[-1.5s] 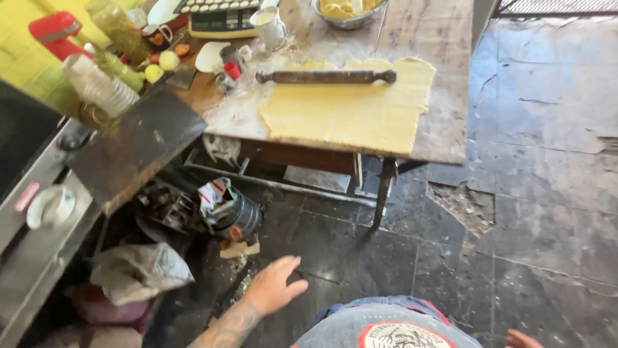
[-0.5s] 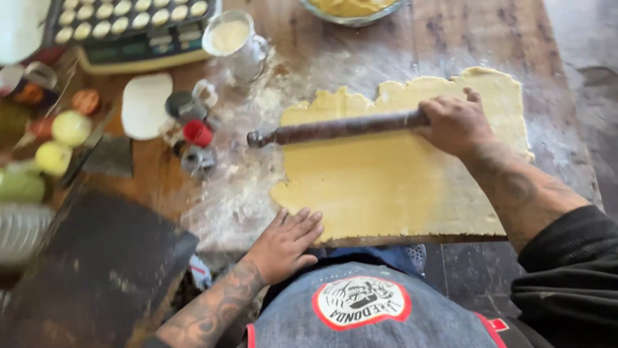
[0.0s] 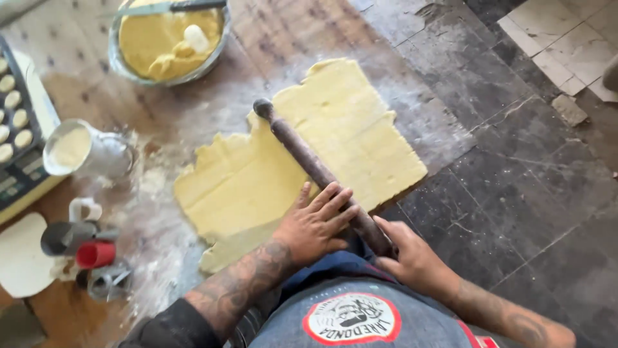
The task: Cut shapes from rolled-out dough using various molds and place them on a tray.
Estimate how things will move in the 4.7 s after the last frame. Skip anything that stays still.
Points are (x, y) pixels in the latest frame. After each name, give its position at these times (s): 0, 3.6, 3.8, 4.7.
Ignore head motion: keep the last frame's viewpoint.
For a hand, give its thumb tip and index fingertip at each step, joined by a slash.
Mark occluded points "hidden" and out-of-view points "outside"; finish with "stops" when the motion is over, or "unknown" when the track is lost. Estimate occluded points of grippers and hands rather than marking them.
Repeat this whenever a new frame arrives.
dark wooden rolling pin: (326, 181) hidden hidden (262, 203)
left hand: (345, 245)/(357, 205) outside outside outside

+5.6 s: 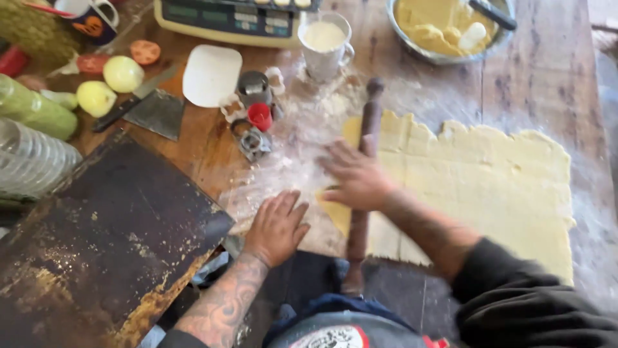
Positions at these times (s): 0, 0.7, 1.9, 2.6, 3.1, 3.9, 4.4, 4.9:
dark wooden rolling pin: (363, 189) (471, 175) (395, 67) stops
white flower-shaped cutter: (233, 109) (233, 109) (233, 109) (316, 178) (372, 216) (372, 142) (365, 142) (353, 109)
left hand: (308, 233)/(306, 209) (318, 229)/(310, 202) (290, 211)/(290, 198) (299, 185)/(306, 193) (324, 231)/(330, 207) (329, 241)/(335, 208) (328, 242)/(332, 209) (326, 236)/(327, 203)
right hand: (326, 197)/(322, 159) (461, 189)/(471, 164) (337, 244)/(335, 199) (319, 222)/(334, 183) (371, 231)/(374, 200) (373, 153)/(372, 125) (369, 159)/(364, 136) (359, 131)/(359, 100)

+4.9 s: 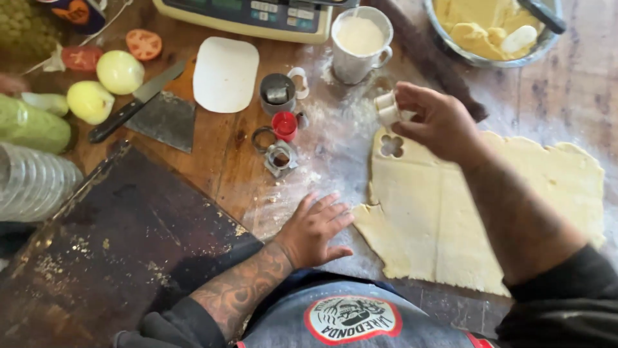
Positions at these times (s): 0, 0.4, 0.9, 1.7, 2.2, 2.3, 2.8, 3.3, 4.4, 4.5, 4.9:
white flower-shaped cutter: (388, 108) (400, 125) (423, 143) (360, 119) (486, 119) (459, 101) (355, 111) (458, 144) (369, 106) (385, 98) (392, 170)
flower-shaped dough piece: hidden hidden hidden hidden hidden hidden (343, 132) (357, 136) stops
right hand: (391, 134)/(393, 96) (400, 144)/(408, 108) (422, 159)/(419, 128) (363, 127)/(371, 88) (476, 136)/(498, 106) (443, 122)/(473, 101) (358, 128)/(357, 120) (452, 161)/(453, 126) (379, 107)/(391, 76) (383, 118)/(394, 83) (391, 186)/(389, 151)

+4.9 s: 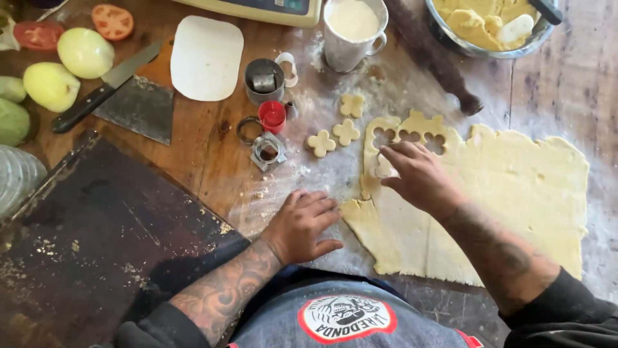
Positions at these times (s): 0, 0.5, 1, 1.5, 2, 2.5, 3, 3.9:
white flower-shaped cutter: (383, 167) (386, 151) (373, 157) (408, 166) (405, 138) (422, 141) (435, 165) (346, 203)
left hand: (339, 246)/(338, 213) (336, 248)/(338, 215) (336, 250)/(338, 220) (336, 246)/(337, 215) (332, 245)/(332, 215) (332, 242)/(333, 214) (337, 244)/(337, 214) (324, 265)/(298, 255)
right hand: (382, 182)/(381, 146) (391, 173)/(382, 144) (372, 174)/(382, 141) (406, 180)/(407, 149) (409, 165)/(409, 123) (417, 160)/(438, 126) (430, 178)/(433, 147) (340, 217)/(349, 185)

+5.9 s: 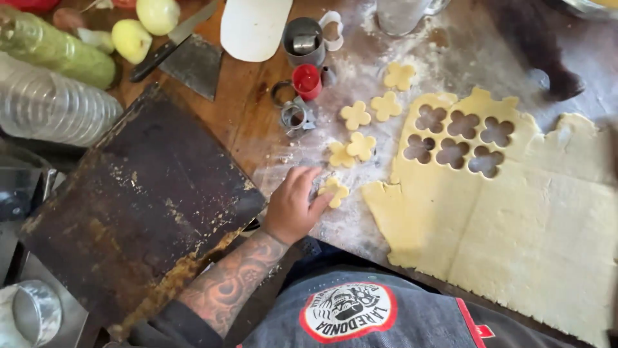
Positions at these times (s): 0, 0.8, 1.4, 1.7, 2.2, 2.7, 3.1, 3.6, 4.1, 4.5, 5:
flower-shaped dough piece: (385, 105) (385, 105) (385, 105) (385, 105) (385, 105) (385, 105) (385, 105) (391, 118) (252, 202) (195, 246) (201, 251)
flower-shaped dough piece: (340, 155) (340, 155) (340, 155) (340, 155) (340, 155) (340, 155) (352, 154) (354, 169) (181, 263) (171, 269) hidden
flower-shaped dough piece: (361, 146) (367, 156) (172, 264) (121, 301) (122, 303) (126, 302) stops
flower-shaped dough piece: (334, 191) (314, 213) (119, 303) (106, 311) (113, 312) (113, 317) stops
left hand: (335, 202)/(322, 183) (311, 215)/(303, 200) (112, 299)/(109, 288) (116, 319)/(95, 301) (126, 319)/(102, 306) (153, 288)/(129, 266) (339, 166)/(343, 148) (348, 168)/(344, 160) (171, 257)/(169, 246) (155, 275)/(154, 263) (179, 277)/(164, 256)
right hand: (537, 158)/(545, 133) (370, 158)/(369, 149) (197, 248)/(186, 243) (140, 287)/(126, 279) (147, 297)/(118, 291) (232, 263)/(218, 245) (407, 106)/(401, 86) (397, 118)/(400, 103) (256, 203)/(249, 192) (181, 248)/(173, 241) (257, 204)/(259, 191)

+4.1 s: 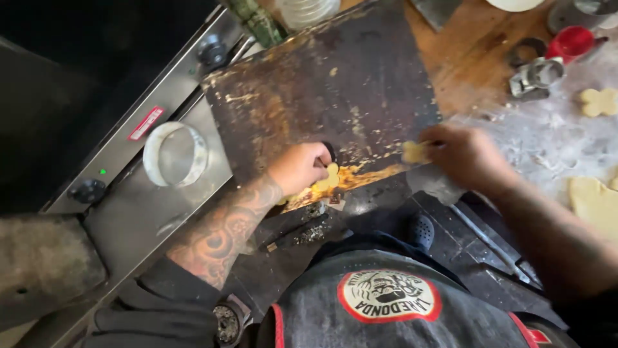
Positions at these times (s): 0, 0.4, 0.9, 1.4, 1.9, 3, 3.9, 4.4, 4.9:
metal star-shaped cutter: (536, 78) (536, 78) (536, 78) (536, 78) (536, 78) (536, 78) (536, 78) (536, 78) (568, 102)
flower-shaped dough piece: (599, 102) (599, 102) (599, 102) (599, 102) outside (412, 145) (385, 160) hidden hidden
flower-shaped dough piece: (416, 152) (347, 170) (342, 179) (342, 179) hidden hidden hidden hidden hidden
flower-shaped dough piece: hidden hidden hidden outside outside (515, 137) (410, 151) hidden hidden
flower-shaped dough piece: (326, 180) (310, 183) hidden hidden hidden hidden hidden hidden hidden
left hand: (327, 169)/(327, 160) (310, 178)/(312, 168) (336, 186)/(337, 162) (375, 191)/(372, 174) (611, 101)/(606, 100) (417, 141)/(412, 132) (381, 153)/(377, 152) (506, 111)/(509, 87) (546, 123)/(558, 88)
right hand: (428, 152)/(424, 140) (349, 163)/(342, 154) (436, 152)/(439, 141) outside outside (526, 137)/(527, 121) (420, 148)/(415, 134) (594, 197)/(597, 185) (615, 203)/outside

